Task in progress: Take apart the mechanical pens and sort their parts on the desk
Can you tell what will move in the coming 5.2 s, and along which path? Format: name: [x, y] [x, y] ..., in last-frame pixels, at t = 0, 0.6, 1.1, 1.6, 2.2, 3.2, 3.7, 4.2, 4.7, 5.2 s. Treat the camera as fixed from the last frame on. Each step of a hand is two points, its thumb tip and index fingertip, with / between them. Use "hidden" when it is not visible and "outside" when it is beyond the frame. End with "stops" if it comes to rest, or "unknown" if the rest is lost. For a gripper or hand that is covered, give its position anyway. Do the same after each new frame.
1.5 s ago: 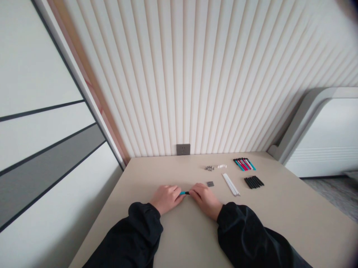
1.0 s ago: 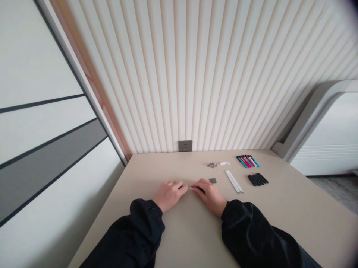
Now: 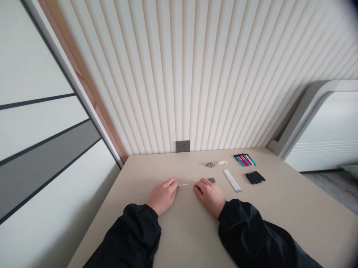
black pen grip: [199, 189] [221, 178] [222, 180] [264, 167] [266, 178] stops
white pen refill: [183, 185] [183, 185] [183, 185] [182, 185] [184, 184] [183, 184] [183, 185] [185, 186] [193, 194] [234, 170]
left hand: [176, 188]/[177, 191] [177, 188]/[178, 190] [177, 188]/[178, 191] [176, 187]/[178, 190] [177, 187]/[179, 189] [177, 187]/[179, 189] [177, 188]/[179, 190] [179, 189]/[180, 191] [187, 197]/[189, 198] [179, 190]/[187, 181]
right hand: [196, 187]/[195, 190] [218, 175]/[217, 181] [217, 178]/[217, 182] [263, 167]/[262, 159] [266, 174]/[264, 171] [264, 174]/[262, 172] [261, 175]/[260, 173] [253, 174]/[248, 169] [199, 197]/[195, 196] [241, 177]/[240, 182]

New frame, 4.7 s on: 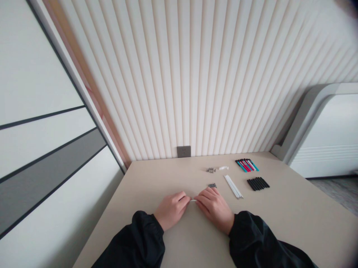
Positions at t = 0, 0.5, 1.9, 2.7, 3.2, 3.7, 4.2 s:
white pen refill: [192, 199] [235, 176] hidden hidden hidden hidden hidden
left hand: [186, 203]/[189, 204] [179, 196]/[187, 187] [181, 189]/[184, 185] [189, 198]/[190, 198] [188, 202]/[190, 201] [187, 200]/[190, 197] [186, 197]/[189, 194]
right hand: [198, 203]/[195, 202] [242, 183]/[242, 188] [210, 196]/[206, 190] [198, 189]/[197, 183] [198, 192]/[196, 183] [203, 188]/[201, 180] [202, 192]/[198, 184]

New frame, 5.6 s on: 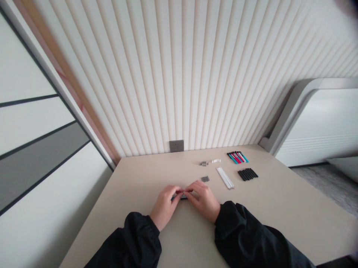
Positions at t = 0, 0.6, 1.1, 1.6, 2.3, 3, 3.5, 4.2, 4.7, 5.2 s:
turquoise pen barrel with black top: [182, 197] [185, 197] [185, 194] [181, 187] [229, 155] [228, 158] stops
left hand: [182, 193]/[183, 194] [183, 200]/[186, 199] [183, 196]/[186, 196] [181, 189]/[179, 190] [180, 189]/[181, 186] [179, 191]/[181, 191] [177, 211]/[182, 209] [178, 212]/[184, 209] stops
right hand: [186, 194]/[185, 195] [228, 160]/[226, 162] [224, 161]/[223, 163] [187, 198]/[182, 189] [229, 155]/[230, 150] [205, 185]/[204, 188] [193, 205]/[191, 208] [193, 205]/[190, 207] [193, 205]/[191, 208] [195, 207]/[192, 210]

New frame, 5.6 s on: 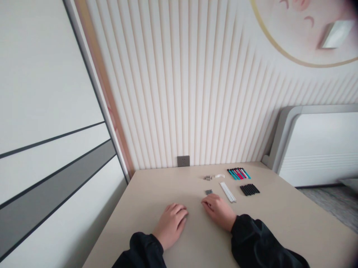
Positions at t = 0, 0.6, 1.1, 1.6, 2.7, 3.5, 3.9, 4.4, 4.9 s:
black pen grip: [243, 191] [243, 191] [243, 191] [242, 188] hidden [202, 187] [192, 195] stops
left hand: [185, 219]/[190, 217] [187, 195]/[191, 195] [188, 196]/[191, 197] [188, 196]/[191, 198] [188, 197]/[191, 199] [191, 201]/[194, 200] [192, 198]/[193, 199] [191, 197]/[191, 195] [191, 198]/[192, 196]
right hand: [204, 202]/[202, 206] [240, 179]/[238, 178] [244, 183]/[245, 188] [244, 189]/[244, 190] [240, 188]/[240, 190] [203, 182]/[201, 182] [196, 192]/[196, 192] [213, 188]/[209, 187] [215, 190]/[212, 191]

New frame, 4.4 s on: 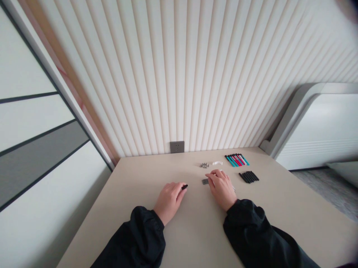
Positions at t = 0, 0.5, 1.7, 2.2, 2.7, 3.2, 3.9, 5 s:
black pen grip: [184, 187] [185, 188] [189, 192] stops
small metal spring: hidden [209, 180] [195, 188] [195, 190] hidden hidden hidden hidden
white pen refill: hidden hidden hidden hidden hidden [218, 174] [217, 176] [206, 180]
left hand: [185, 190]/[186, 188] [185, 191]/[187, 189] [188, 196]/[190, 193] stops
right hand: [210, 179]/[206, 177] [212, 180]/[209, 180] [199, 190]/[194, 188] [198, 193]/[193, 191] [221, 176]/[221, 177] [221, 178]/[221, 181] [220, 177]/[222, 182] [209, 182]/[207, 181]

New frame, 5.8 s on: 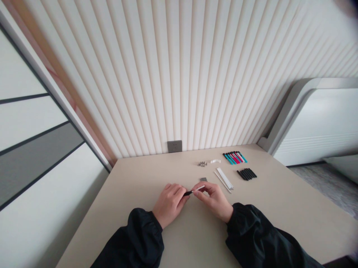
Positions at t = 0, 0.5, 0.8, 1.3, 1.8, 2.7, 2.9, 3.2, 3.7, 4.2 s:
black pen grip: [187, 194] [183, 187] [184, 185] [184, 185] [181, 187] [182, 184] [186, 186] [188, 188] [185, 187] [187, 189]
white pen refill: [197, 189] [193, 187] [192, 188] [192, 189] [187, 193] [186, 198] [187, 203] [188, 205] hidden hidden
silver pen tip: hidden hidden hidden hidden hidden hidden hidden [204, 165] [195, 182] [192, 186]
left hand: [187, 196]/[185, 196] [184, 188]/[184, 185] [181, 186]/[183, 183] [180, 185]/[183, 183] [177, 183]/[182, 183] [187, 187]/[187, 182] [191, 191]/[191, 185] [192, 193]/[193, 186] [185, 193]/[188, 185] [183, 194]/[187, 187]
right hand: [195, 192]/[194, 192] [197, 187]/[194, 193] [195, 191]/[193, 198] [195, 192]/[192, 198] [191, 197]/[191, 210] [206, 170]/[203, 171] [207, 166]/[204, 161] [205, 166]/[204, 167] [198, 183]/[195, 181] [195, 188]/[192, 186]

